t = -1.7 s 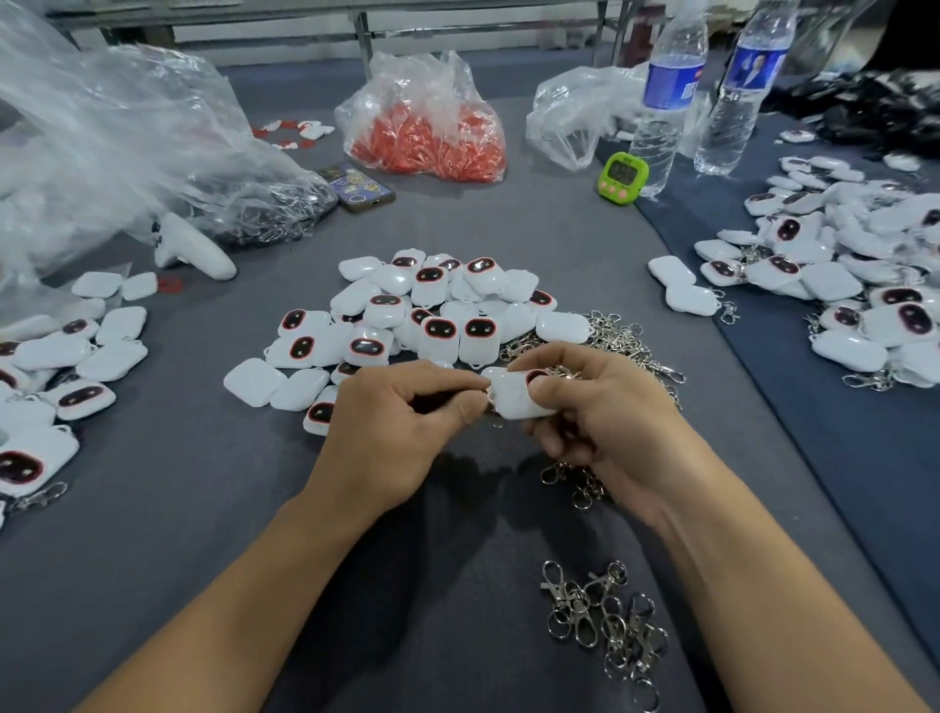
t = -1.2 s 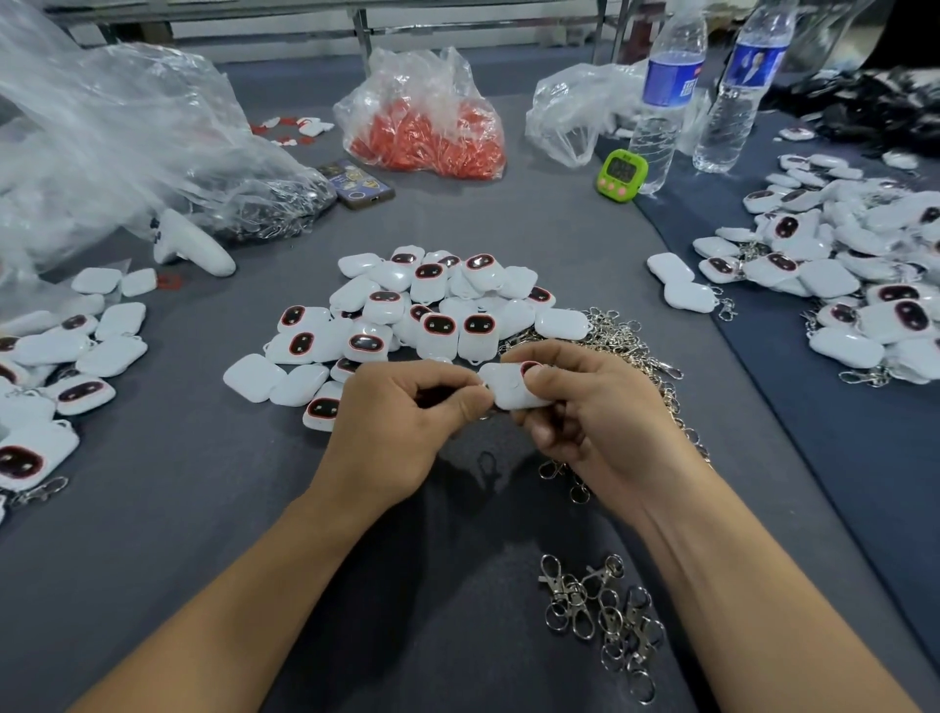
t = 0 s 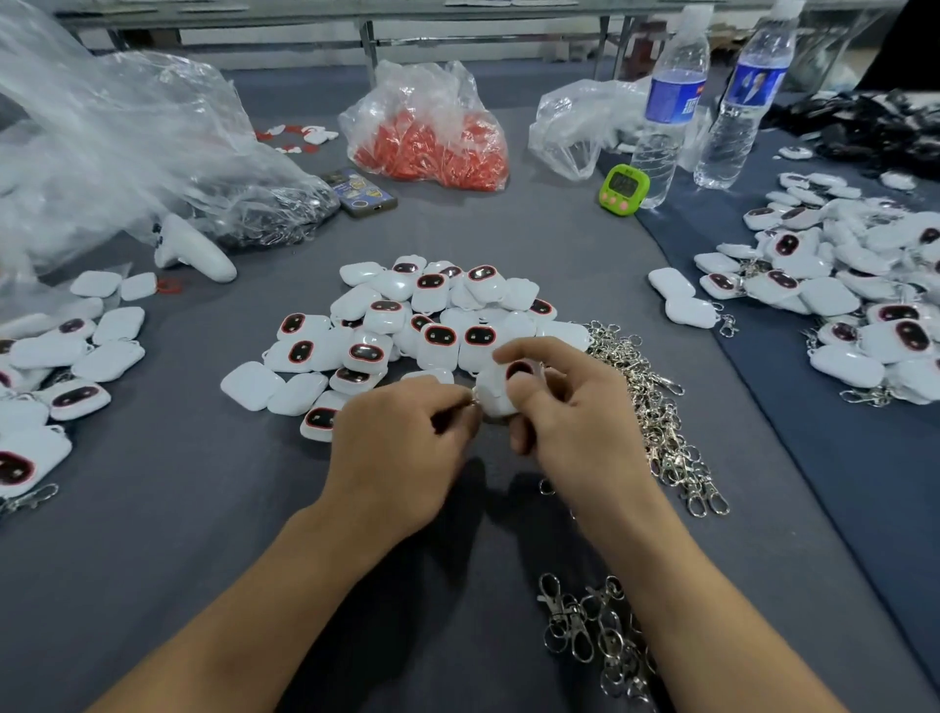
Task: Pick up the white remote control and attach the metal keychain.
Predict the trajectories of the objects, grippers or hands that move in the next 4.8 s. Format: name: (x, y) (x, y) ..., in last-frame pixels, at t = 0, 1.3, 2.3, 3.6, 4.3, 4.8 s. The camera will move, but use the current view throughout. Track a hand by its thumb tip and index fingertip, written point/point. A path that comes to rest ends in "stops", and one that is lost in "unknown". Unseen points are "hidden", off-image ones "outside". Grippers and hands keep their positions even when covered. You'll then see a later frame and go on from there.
white remote control: (507, 388) (517, 385) (819, 252) stops
white remote control: hidden hidden (505, 393) (567, 388) (552, 371) (566, 366)
left hand: (473, 401)/(476, 418) (501, 402)/(510, 418) (468, 413)/(462, 359) (523, 312)/(546, 286) (541, 401)/(562, 355) (524, 378)/(522, 377)
right hand: (518, 377)/(496, 364) (532, 382)/(545, 365) (526, 388)/(520, 360) (577, 402)/(573, 402) (547, 385)/(533, 367) (553, 382)/(546, 366)

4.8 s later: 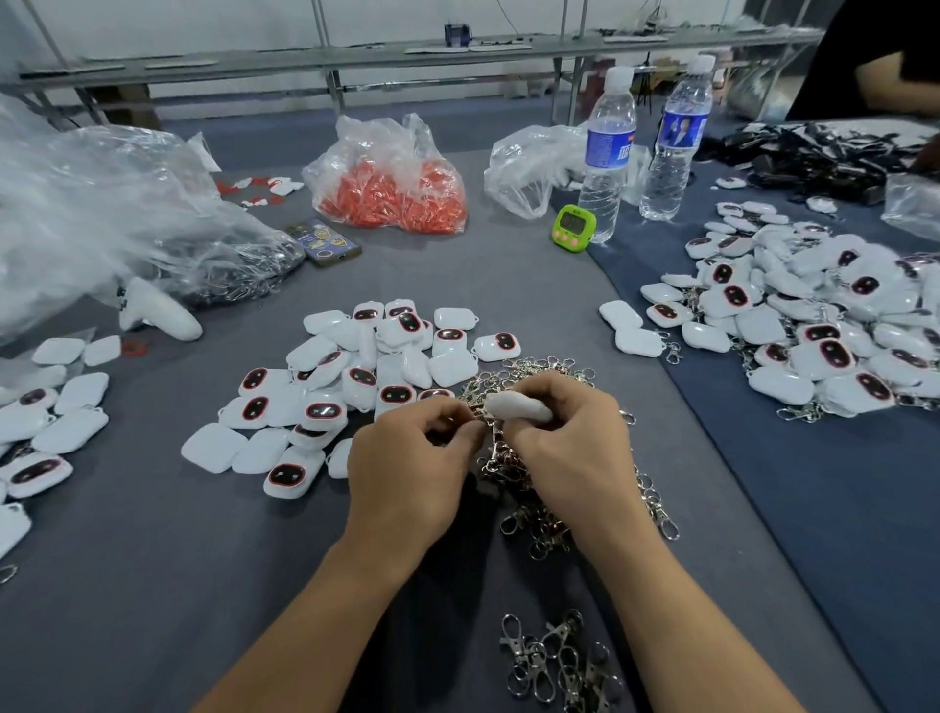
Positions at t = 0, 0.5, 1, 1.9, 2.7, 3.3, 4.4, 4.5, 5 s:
white remote control: (519, 407) (511, 426) (522, 425) (531, 418) (529, 421) (519, 431) (482, 451) (481, 453) (492, 451)
metal keychain clasp: (486, 438) (480, 437) (488, 431) (496, 433) (495, 434) (446, 462) (445, 478) (444, 479) (442, 485)
left hand: (482, 420)/(479, 420) (470, 425)/(488, 415) (481, 429)/(496, 416) (494, 421)/(498, 419) (488, 444)/(500, 436) (451, 479)/(441, 473) (446, 489)/(460, 473) (449, 488)/(459, 472) (458, 502)/(465, 481)
right hand: (509, 422)/(499, 409) (487, 431)/(481, 426) (500, 430)/(491, 429) (510, 426)/(498, 427) (509, 430)/(497, 433) (481, 431)/(485, 432) (472, 450)/(472, 432) (470, 452)/(473, 436) (481, 446)/(477, 429)

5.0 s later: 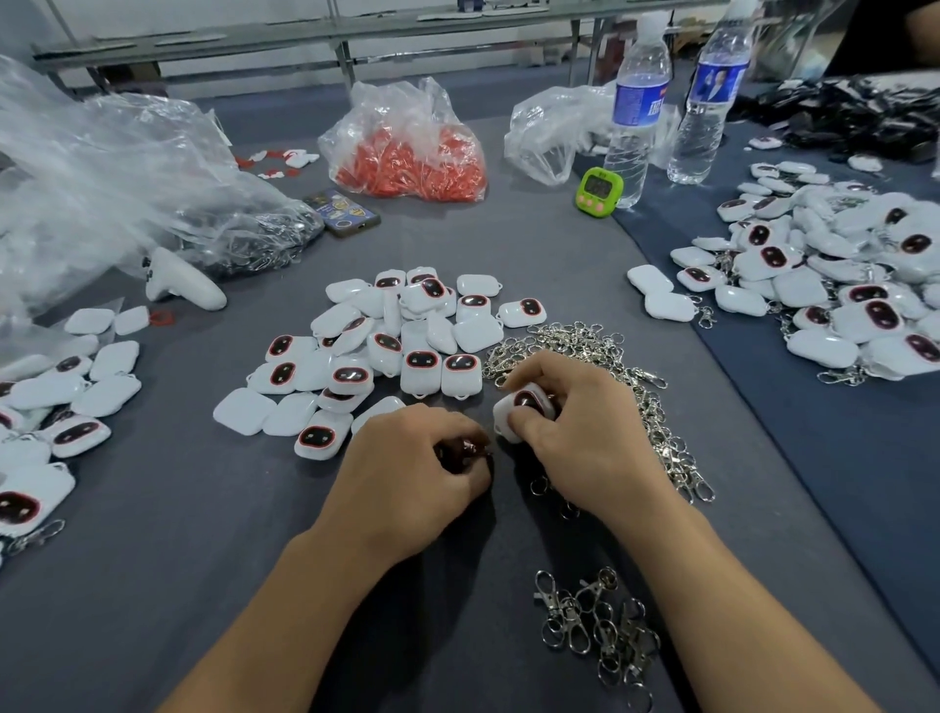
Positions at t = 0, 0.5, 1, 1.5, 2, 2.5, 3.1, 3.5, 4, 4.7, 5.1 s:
white remote control: (521, 413) (518, 413) (543, 407) (540, 408) (525, 396) (524, 412) (519, 408) (527, 401) (521, 415) (514, 405) (516, 412)
metal keychain clasp: (472, 447) (472, 438) (493, 414) (490, 414) (491, 420) (492, 424) (489, 433) hidden hidden (469, 429) (478, 435)
left hand: (488, 463)/(495, 443) (479, 422)/(480, 419) (485, 421)/(498, 410) (486, 428)/(496, 428) (480, 444)/(477, 443) (489, 433)/(488, 431) (495, 435)/(491, 432) (436, 427)/(435, 430) (497, 453)/(497, 438) (490, 439)/(493, 425) (489, 443)/(489, 436)
right hand: (510, 409)/(507, 391) (510, 409)/(501, 393) (503, 405)/(491, 409) (499, 409)/(487, 413) (515, 408)/(516, 362) (506, 407)/(514, 392) (501, 406)/(507, 385) (514, 402)/(515, 379) (505, 417)/(497, 400) (503, 404)/(498, 380) (499, 410)/(494, 397)

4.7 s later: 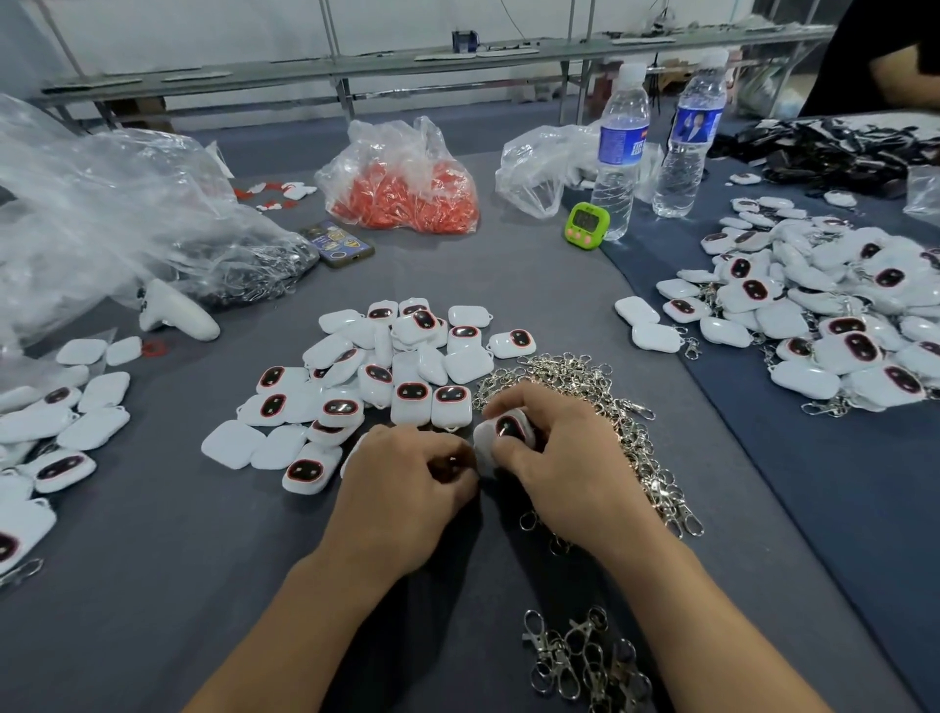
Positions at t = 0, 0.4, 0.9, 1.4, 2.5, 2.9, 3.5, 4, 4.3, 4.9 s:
metal keychain clasp: (458, 462) (467, 468) (478, 460) (490, 450) (492, 465) (473, 451) (476, 451) (478, 452) (469, 443) hidden
left hand: (479, 472)/(483, 458) (478, 476)/(478, 469) (468, 452)/(455, 472) (482, 430)/(487, 419) (488, 438)/(492, 452) (473, 449)/(471, 451) (458, 458)/(457, 476) (477, 433)/(480, 465) (467, 453)/(463, 473) (469, 460)/(464, 487)

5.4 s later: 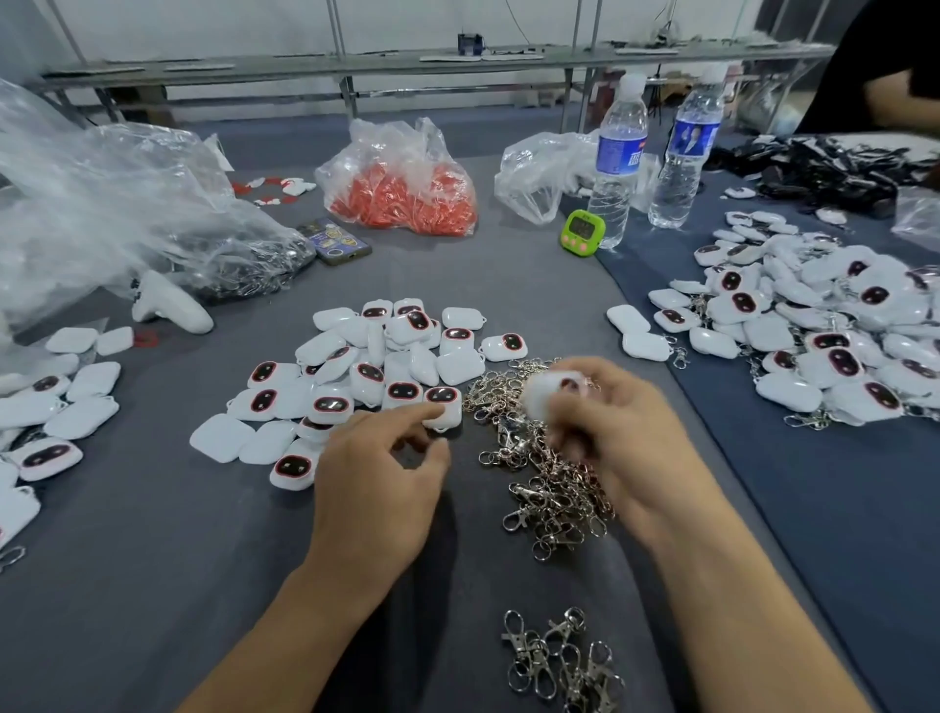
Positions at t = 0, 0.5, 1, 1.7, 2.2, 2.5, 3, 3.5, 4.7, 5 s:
white remote control: (555, 394) (752, 338) stops
white remote control: (402, 395) (408, 397) (397, 410) (471, 418) (511, 449) (508, 449) (509, 462) (504, 453) (499, 455) (513, 447)
metal keychain clasp: hidden hidden (499, 417) (482, 454) (440, 418) (465, 434) (454, 441) (455, 446) (451, 467) (460, 450)
left hand: (441, 443)/(447, 408) (437, 442)/(430, 390) (383, 405)/(390, 388) (471, 422)/(489, 392) (455, 424)/(446, 393) (461, 438)/(467, 409) (444, 433)/(448, 419) (447, 429)/(454, 411) (444, 448)/(457, 431) (452, 448)/(459, 429)
right hand: (543, 408)/(543, 378) (492, 450)/(487, 403) (505, 423)/(496, 411) (462, 429)/(438, 410) (482, 415)/(489, 420) (469, 435)/(463, 432) (483, 442)/(478, 449) (461, 437)/(453, 444) (455, 450)/(443, 439) (468, 439)/(462, 448)

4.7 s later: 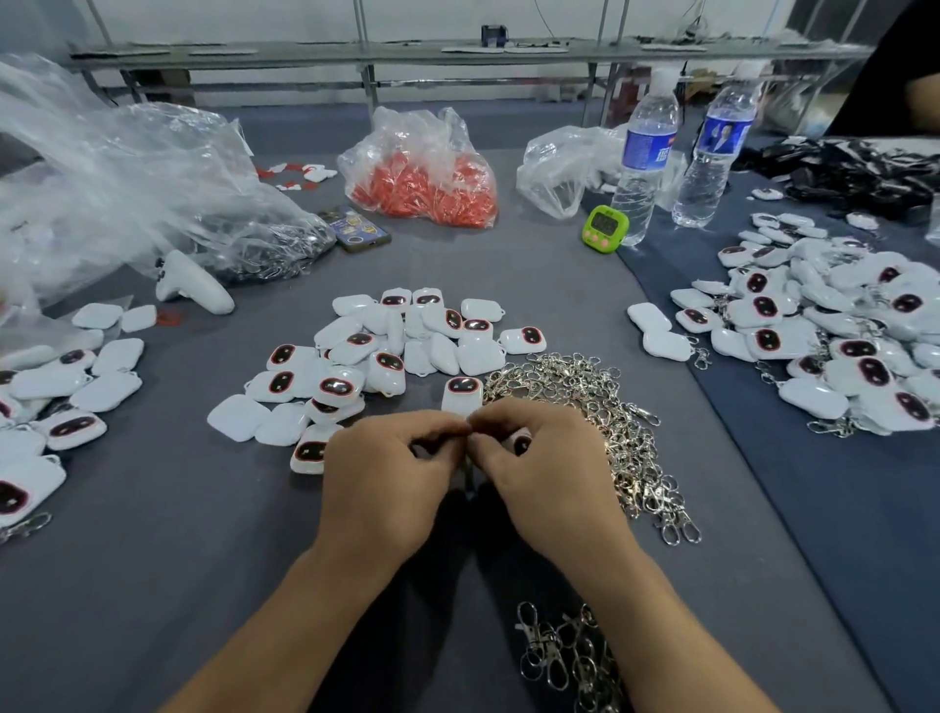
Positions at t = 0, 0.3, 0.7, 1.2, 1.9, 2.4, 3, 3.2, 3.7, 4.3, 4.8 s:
white remote control: (519, 445) (533, 438) (531, 441) (512, 441) (503, 433) (506, 440) (513, 434) (518, 433) (511, 435) (517, 425) (516, 422)
metal keychain clasp: (468, 456) (478, 440) (483, 449) (433, 421) (470, 462) (474, 464) (471, 444) (486, 449) (487, 455) (484, 436) (478, 456)
left hand: (461, 436)/(476, 420) (470, 438)/(478, 418) (482, 450)/(491, 441) (428, 430)/(425, 443) (480, 467)/(486, 455) (479, 467)/(482, 464) (482, 452)/(489, 421) (490, 441)/(497, 434) (485, 451)/(488, 431) (485, 437)/(488, 441) (485, 429)/(489, 453)
right hand: (472, 439)/(461, 428) (486, 429)/(480, 437) (492, 436)/(475, 439) (499, 466)/(484, 404) (496, 428)/(506, 412) (502, 440)/(490, 423) (510, 435)/(497, 421) (512, 427)/(498, 419) (506, 431)/(491, 417) (511, 422)/(501, 407) (511, 419)/(498, 401)

